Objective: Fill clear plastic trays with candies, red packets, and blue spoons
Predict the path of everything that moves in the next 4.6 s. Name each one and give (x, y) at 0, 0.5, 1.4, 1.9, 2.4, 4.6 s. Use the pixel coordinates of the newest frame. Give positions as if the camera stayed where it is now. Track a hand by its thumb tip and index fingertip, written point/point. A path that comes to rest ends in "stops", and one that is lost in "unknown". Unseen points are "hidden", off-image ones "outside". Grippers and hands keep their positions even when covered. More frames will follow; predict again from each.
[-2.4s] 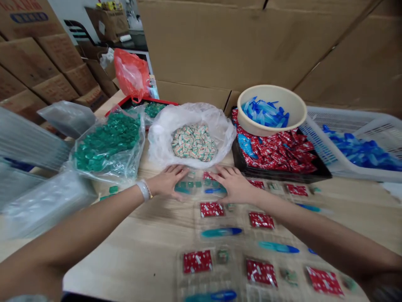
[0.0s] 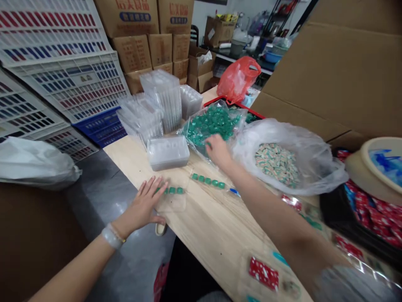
clear tray with red packet and blue spoon: (271, 281) (271, 281) (271, 281) (272, 291) outside (257, 195)
clear insert with green candies: (171, 195) (202, 226) outside outside outside hidden
clear insert with green candies: (209, 182) (198, 188) (310, 257) (300, 254) (300, 259) hidden
right hand: (206, 149)/(205, 146) (196, 206)/(196, 189) (323, 260)/(307, 234) (296, 268)/(296, 238) (300, 274)/(299, 245) unknown

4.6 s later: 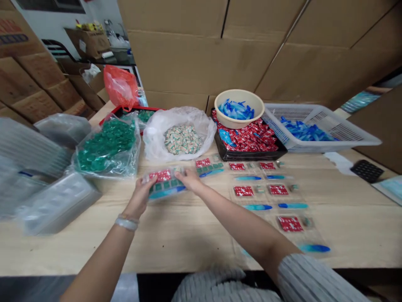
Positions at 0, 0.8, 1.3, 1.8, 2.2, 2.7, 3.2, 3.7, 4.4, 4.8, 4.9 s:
clear tray with red packet and blue spoon: (165, 182) (208, 161) (211, 162) (210, 160) (211, 159) (211, 152) (209, 167) (211, 161) (211, 167) (230, 166) (227, 166)
left hand: (160, 176)/(159, 173) (200, 151)/(202, 154) (205, 153)/(205, 155) (202, 150)/(199, 151) (205, 151)/(206, 152) (205, 147)/(205, 147) (203, 163)/(201, 161) (207, 160)/(203, 156) (201, 185)/(197, 159) (214, 182)/(216, 162) (216, 183)/(217, 161)

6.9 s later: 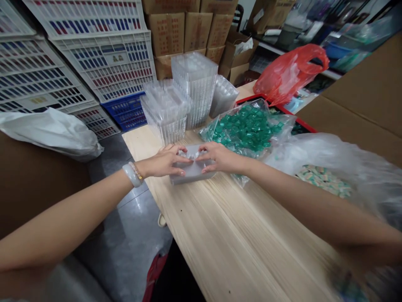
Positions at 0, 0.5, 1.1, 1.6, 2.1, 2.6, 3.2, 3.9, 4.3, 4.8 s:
clear plastic insert: hidden hidden (196, 157) (221, 223) (222, 229) stops
clear plastic insert: hidden hidden hidden hidden hidden hidden (246, 239) (272, 264) stops
clear plastic insert: hidden hidden hidden hidden hidden hidden hidden hidden (236, 142) (284, 217)
left hand: (185, 175)/(193, 164) (186, 176)/(188, 167) (186, 171)/(187, 172) (189, 178)/(198, 154) (187, 172)/(197, 154) (187, 174)/(198, 154) (194, 176)/(202, 151) (190, 170)/(202, 151) (184, 151)/(188, 126) (188, 167)/(197, 147)
right hand: (202, 173)/(196, 162) (197, 175)/(195, 175) (192, 169)/(190, 170) (210, 208)/(208, 201) (198, 170)/(200, 172) (196, 172)/(196, 174) (246, 254)/(247, 256) (201, 168)/(200, 170) (241, 192)/(237, 196) (292, 238)/(288, 241)

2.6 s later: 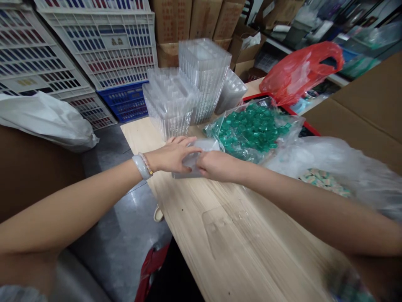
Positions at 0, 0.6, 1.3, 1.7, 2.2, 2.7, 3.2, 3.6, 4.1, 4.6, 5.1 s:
clear plastic insert: hidden (246, 240) (272, 266) stops
clear plastic insert: hidden hidden hidden (244, 141) (286, 220) (268, 226) stops
clear plastic insert: hidden hidden hidden hidden hidden hidden hidden hidden hidden (199, 141) (214, 201)
left hand: (191, 172)/(203, 151) (199, 175)/(208, 149) (194, 169)/(207, 149) (193, 148)/(197, 120) (193, 165)/(202, 144) stops
right hand: (200, 171)/(200, 172) (251, 259)/(252, 260) (207, 167)/(205, 169) (252, 196)/(247, 200) (296, 242)/(291, 245) (204, 161)/(203, 164) (205, 163)/(205, 164) (205, 163)/(205, 164) (206, 162)/(205, 165) (219, 161)/(216, 163) (219, 194)/(218, 189)

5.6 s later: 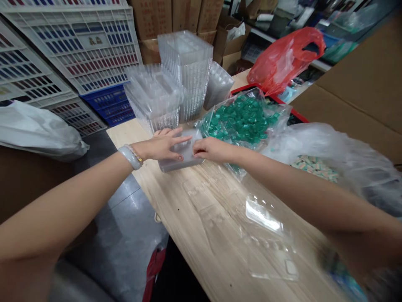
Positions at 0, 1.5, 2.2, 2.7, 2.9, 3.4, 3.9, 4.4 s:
clear plastic insert: (218, 225) (234, 271) (231, 265) (228, 261) stops
clear plastic insert: (264, 216) (275, 232) hidden hidden hidden hidden hidden (283, 211)
green candy: hidden hidden hidden (281, 165) (293, 195) (294, 221) (300, 258) (323, 291)
green candy: hidden hidden hidden (259, 174) (266, 194) (269, 212) (270, 244) hidden
left hand: (182, 159)/(191, 138) (239, 287)/(257, 276) (235, 125)/(236, 122) (272, 168)/(261, 172) (280, 192)/(278, 185) (294, 221)/(288, 216) (288, 254)/(290, 246) (307, 280)/(315, 274)
right hand: (196, 156)/(196, 160) (291, 226)/(288, 214) (249, 133)/(246, 129) (286, 167)/(277, 159) (301, 193)/(291, 190) (299, 225)/(289, 216) (306, 261)/(294, 257) (330, 287)/(322, 282)

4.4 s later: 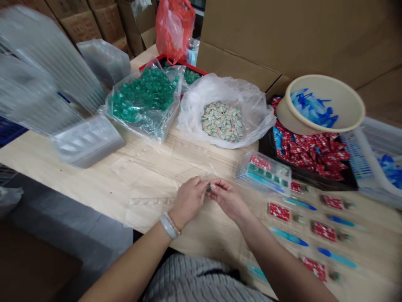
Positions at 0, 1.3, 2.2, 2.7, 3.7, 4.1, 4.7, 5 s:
green candy: (209, 189) (216, 177) (216, 179) (213, 178) stops
green candy: hidden hidden hidden hidden (175, 145) (201, 179) hidden hidden
left hand: (203, 188)/(210, 182) (201, 177)/(204, 177) (210, 183)/(212, 178) (148, 144)/(150, 137) (148, 135)/(149, 132) (190, 179)/(192, 182) (188, 184)/(194, 179) (186, 185)/(194, 180)
right hand: (212, 184)/(212, 184) (213, 174)/(207, 171) (222, 182)/(215, 177) (206, 158)/(203, 148) (183, 150)/(180, 145) (205, 181)/(201, 178) (197, 179)/(196, 180) (198, 174)/(195, 177)

